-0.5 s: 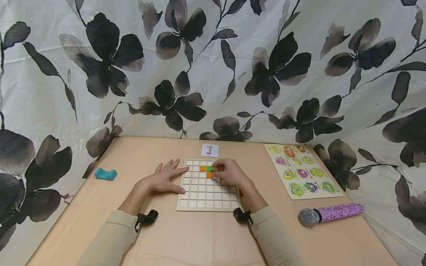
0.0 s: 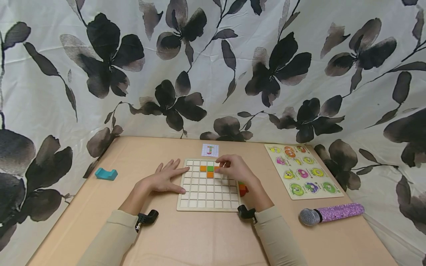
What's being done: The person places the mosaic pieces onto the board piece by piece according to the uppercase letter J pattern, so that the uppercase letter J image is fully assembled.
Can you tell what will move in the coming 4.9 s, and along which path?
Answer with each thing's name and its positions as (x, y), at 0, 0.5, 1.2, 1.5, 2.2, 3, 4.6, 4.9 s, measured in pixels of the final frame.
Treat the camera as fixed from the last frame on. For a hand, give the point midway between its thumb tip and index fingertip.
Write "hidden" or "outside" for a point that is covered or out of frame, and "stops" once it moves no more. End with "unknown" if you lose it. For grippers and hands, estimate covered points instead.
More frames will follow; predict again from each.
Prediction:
right hand: (215, 168) (221, 167) (231, 169) (234, 171) (238, 179) stops

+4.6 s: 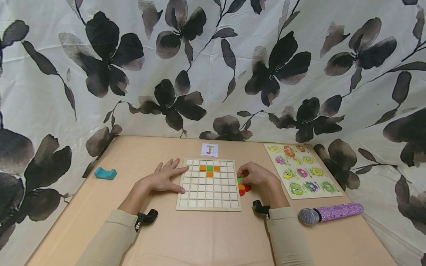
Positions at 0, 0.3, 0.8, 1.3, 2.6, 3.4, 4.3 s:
green square tile: (240, 180) (240, 179) (240, 177) (236, 172) (220, 171) (212, 176) (210, 180)
right hand: (238, 182) (237, 181) (238, 177) (235, 173) (219, 173) (212, 178) (209, 183)

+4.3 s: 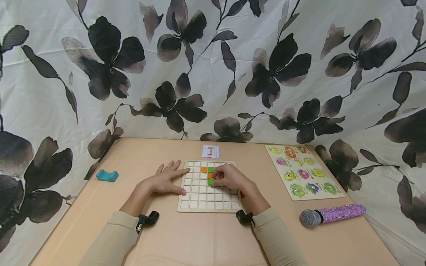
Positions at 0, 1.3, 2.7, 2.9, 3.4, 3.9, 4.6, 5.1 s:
right hand: (210, 184) (211, 186) (229, 172) (232, 173) (238, 179) (241, 187) stops

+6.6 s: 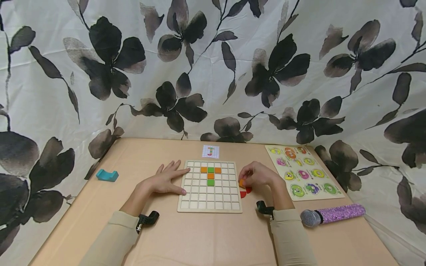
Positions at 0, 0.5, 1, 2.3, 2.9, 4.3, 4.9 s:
orange square tile: (242, 183) (236, 177) (232, 174) (216, 180) (212, 186) (211, 189) (211, 189)
right hand: (240, 183) (236, 178) (231, 176) (215, 182) (211, 188) (211, 192) (211, 192)

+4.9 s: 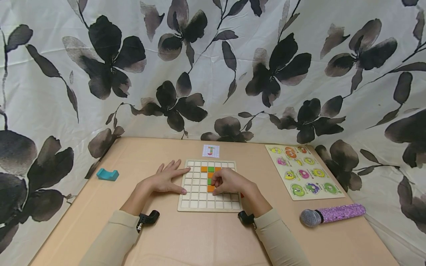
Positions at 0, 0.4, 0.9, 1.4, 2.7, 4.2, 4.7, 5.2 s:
red quarter-circle tile: (249, 189) (249, 189) (249, 189) (249, 189) (249, 189) (247, 186) (245, 183) (244, 182)
right hand: (211, 192) (211, 188) (215, 180) (224, 175) (243, 181) (246, 189) (243, 186) (242, 185)

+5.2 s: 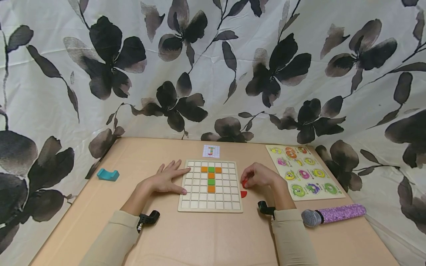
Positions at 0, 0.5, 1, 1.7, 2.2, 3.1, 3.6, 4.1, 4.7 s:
red quarter-circle tile: (244, 182) (238, 180) (230, 179) (219, 184) (215, 187) (211, 196) stops
right hand: (242, 185) (236, 181) (228, 179) (218, 184) (214, 187) (209, 197) stops

